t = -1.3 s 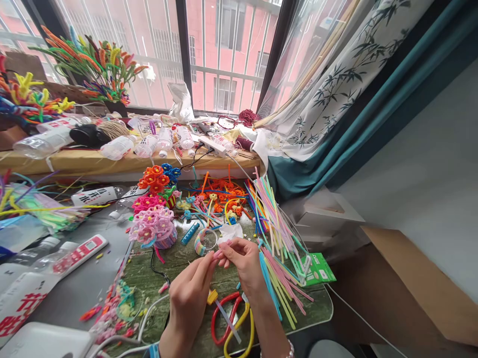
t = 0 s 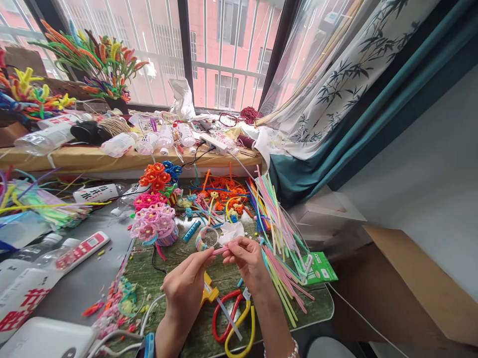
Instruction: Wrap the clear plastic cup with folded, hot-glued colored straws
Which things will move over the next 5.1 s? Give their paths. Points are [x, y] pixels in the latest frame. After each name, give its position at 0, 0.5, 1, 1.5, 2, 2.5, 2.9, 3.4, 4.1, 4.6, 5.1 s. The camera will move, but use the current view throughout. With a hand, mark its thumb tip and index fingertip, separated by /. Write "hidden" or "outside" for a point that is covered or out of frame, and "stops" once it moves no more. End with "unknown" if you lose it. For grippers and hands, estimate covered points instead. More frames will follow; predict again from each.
left hand: [208, 257]/[215, 252] [206, 254]/[213, 252] [207, 255]/[214, 252] [209, 256]/[212, 250] [207, 254]/[212, 249] [206, 252]/[211, 246] [212, 254]/[215, 249] [215, 256]/[217, 258] [213, 263]/[219, 263] [211, 255]/[217, 254] [212, 250]/[215, 251]
right hand: [229, 243]/[228, 248] [227, 254]/[226, 248] [230, 254]/[231, 252] [232, 253]/[234, 252] [234, 253]/[235, 253] [231, 255]/[233, 247] [223, 251]/[220, 253] [214, 255]/[215, 262] [219, 262]/[221, 271] [219, 254]/[218, 262] [213, 248]/[213, 256]

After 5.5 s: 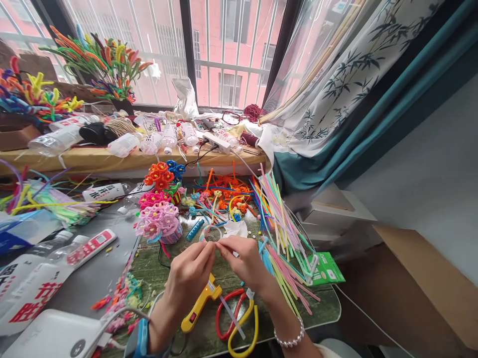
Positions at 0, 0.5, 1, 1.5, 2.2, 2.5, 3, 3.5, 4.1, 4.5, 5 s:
short pink straw piece: [216, 244] [216, 241] [218, 246] [218, 245] [224, 242] [227, 246] [224, 246] [222, 242] [220, 241] [227, 239] [226, 242]
left hand: [214, 250]/[217, 252] [215, 247]/[217, 249] [220, 253]/[219, 253] [218, 250]/[218, 252] [226, 253]/[226, 242] [219, 252]/[218, 244] [214, 249]/[212, 243] [213, 241]/[211, 236] [211, 240]/[209, 239] [195, 297]/[191, 283] [189, 312]/[197, 297]
right hand: [217, 245]/[212, 252] [216, 245]/[211, 250] [218, 252]/[214, 261] [219, 252]/[209, 255] [232, 239]/[233, 238] [234, 244]/[233, 245] [232, 254]/[231, 248] [232, 247]/[226, 246] [226, 243]/[225, 243] [236, 243]/[234, 244] [237, 245]/[235, 245]

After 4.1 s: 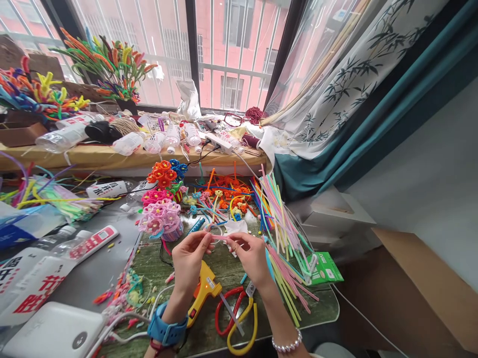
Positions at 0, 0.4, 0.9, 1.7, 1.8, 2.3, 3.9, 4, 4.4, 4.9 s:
short pink straw piece: [221, 238] [228, 236] [227, 239] [220, 237] [220, 237] [219, 237] [227, 234] [230, 233] [238, 234] [234, 248]
yellow hot glue gun: [207, 283] [203, 286] [203, 286] [191, 269] [190, 269] [189, 270] [183, 268] [186, 267] [208, 280] [217, 274]
left hand: [212, 236]/[210, 235] [195, 292]/[191, 279] [189, 308]/[197, 293] [195, 282]/[202, 285] [196, 282]/[203, 285] [196, 283]/[201, 288] [187, 282]/[192, 278] [188, 284]/[188, 276] [201, 296]/[200, 281] [200, 240]/[212, 234]
right hand: [227, 239]/[226, 240] [237, 240]/[235, 241] [238, 242]/[235, 242] [235, 241]/[230, 241] [235, 241]/[229, 241] [234, 243]/[228, 243] [242, 241]/[237, 242] [244, 241]/[240, 241] [250, 240]/[248, 240] [244, 249]/[241, 253]

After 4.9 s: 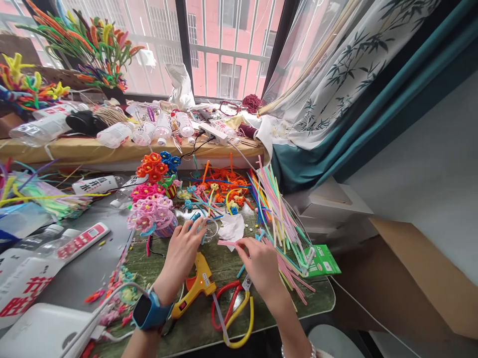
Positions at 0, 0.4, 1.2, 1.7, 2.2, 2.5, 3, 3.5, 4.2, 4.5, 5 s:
short pink straw piece: [229, 244] [233, 237] [227, 238] [224, 239] [217, 241] [217, 242] [217, 242] [214, 243] [218, 252] [218, 258] [219, 250]
clear plastic cup with colored straw strips: [207, 230] [204, 228] [194, 233] [197, 235] [200, 239] [200, 239] [200, 239] [199, 240] [205, 257] [208, 261] [210, 248]
left hand: [193, 237]/[207, 230] [197, 239]/[198, 236] [203, 240]/[200, 246] [206, 243]/[204, 247] [203, 248]/[212, 247] [205, 249]/[212, 248] [205, 250]/[211, 246] [204, 257]/[212, 251] [208, 246]/[203, 262] [210, 241]/[204, 260] [213, 233]/[205, 252]
right hand: [239, 244]/[237, 248] [244, 239]/[241, 244] [238, 239]/[235, 248] [233, 241]/[229, 248] [224, 246]/[219, 248] [221, 247]/[217, 251] [219, 246]/[215, 252] [213, 248]/[213, 253] [220, 243]/[211, 238] [215, 249]/[209, 239] [214, 252]/[213, 235]

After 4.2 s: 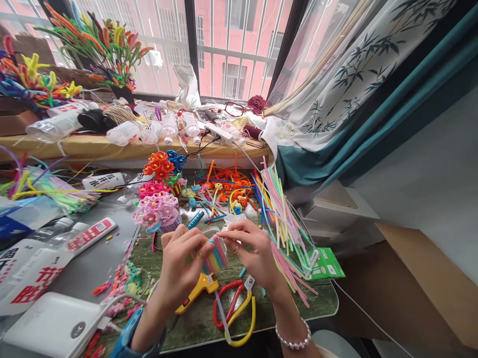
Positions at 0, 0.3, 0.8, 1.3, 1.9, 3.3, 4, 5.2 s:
short pink straw piece: [223, 250] [223, 255] [223, 247] [222, 244] [222, 248] [218, 244] [219, 233] hidden
clear plastic cup with colored straw strips: [212, 252] [214, 257] [215, 248] [213, 246] [214, 249] [214, 246] [219, 236] [220, 236]
left hand: [213, 244]/[207, 259] [215, 238]/[209, 257] [218, 230]/[209, 249] [216, 227]/[205, 247] [217, 231]/[206, 250] [210, 228]/[207, 243] [210, 240]/[209, 244] [210, 244]/[214, 248]
right hand: [225, 240]/[216, 236] [219, 246]/[214, 236] [218, 250]/[218, 232] [220, 260]/[216, 228] [222, 252]/[217, 234] [218, 282]/[221, 221] [235, 242]/[233, 235] [221, 255]/[230, 227]

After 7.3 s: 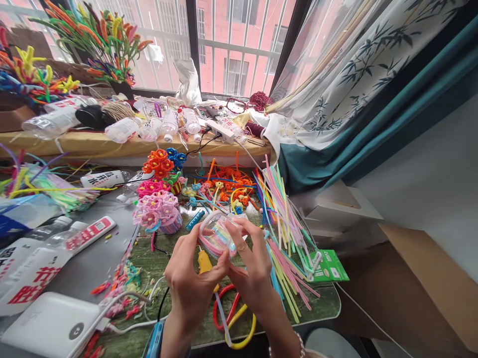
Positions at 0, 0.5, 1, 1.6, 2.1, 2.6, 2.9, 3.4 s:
clear plastic cup with colored straw strips: [220, 236] [227, 241] [230, 240] [226, 235] [227, 235] [229, 236] [229, 236] [231, 240]
left hand: [220, 246]/[202, 223] [210, 251]/[220, 247] [214, 250]/[222, 248] [218, 241]/[207, 222] [225, 243]/[211, 214] [223, 247]/[211, 215] [226, 250]/[215, 218] [221, 244]/[217, 228]
right hand: [227, 252]/[228, 223] [227, 258]/[226, 220] [229, 253]/[226, 221] [226, 250]/[229, 221] [223, 253]/[231, 222] [226, 253]/[232, 227] [228, 250]/[234, 230] [221, 256]/[240, 231]

